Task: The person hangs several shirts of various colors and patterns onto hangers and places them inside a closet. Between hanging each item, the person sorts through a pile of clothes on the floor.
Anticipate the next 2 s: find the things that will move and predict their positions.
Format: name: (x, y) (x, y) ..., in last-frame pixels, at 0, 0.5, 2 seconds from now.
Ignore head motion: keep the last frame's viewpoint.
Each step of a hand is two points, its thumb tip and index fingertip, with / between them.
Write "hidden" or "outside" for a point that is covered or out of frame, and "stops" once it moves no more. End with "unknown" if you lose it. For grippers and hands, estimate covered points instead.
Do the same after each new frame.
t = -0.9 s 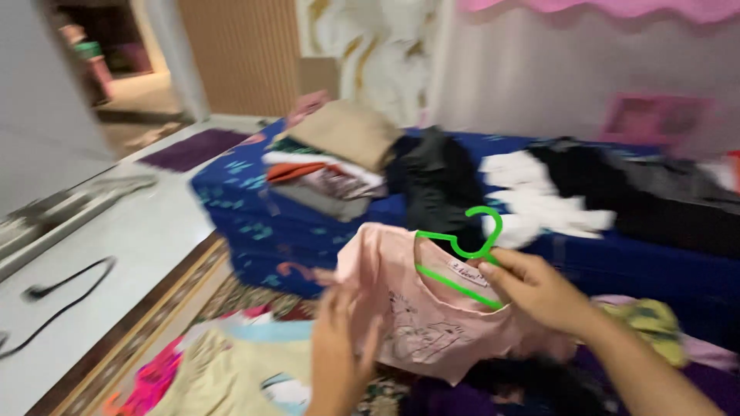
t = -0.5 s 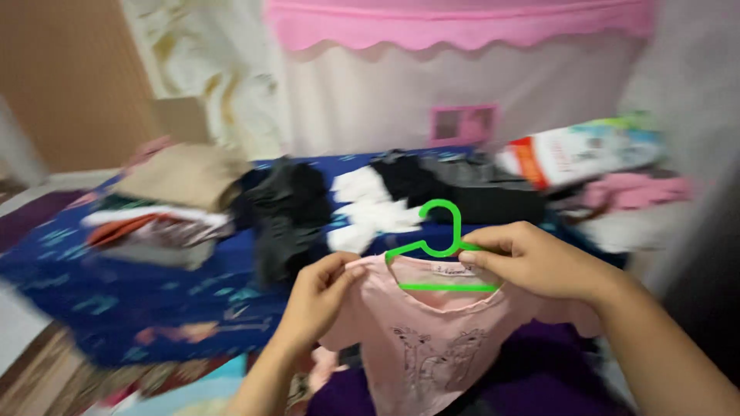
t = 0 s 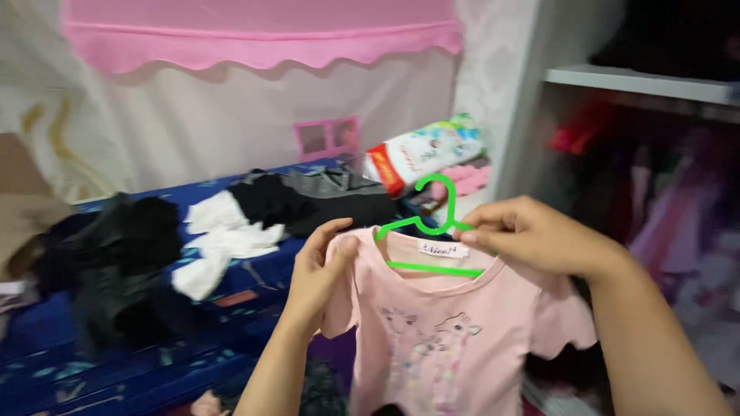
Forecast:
pink giraffe-print T-shirt: (439, 329) (583, 355) (736, 241)
green plastic hanger: (434, 236) (606, 282) hidden
left hand: (352, 241)/(352, 223) (522, 252)/(526, 246) (618, 239)/(607, 221)
right hand: (465, 240)/(456, 244) (633, 298)/(627, 303) outside

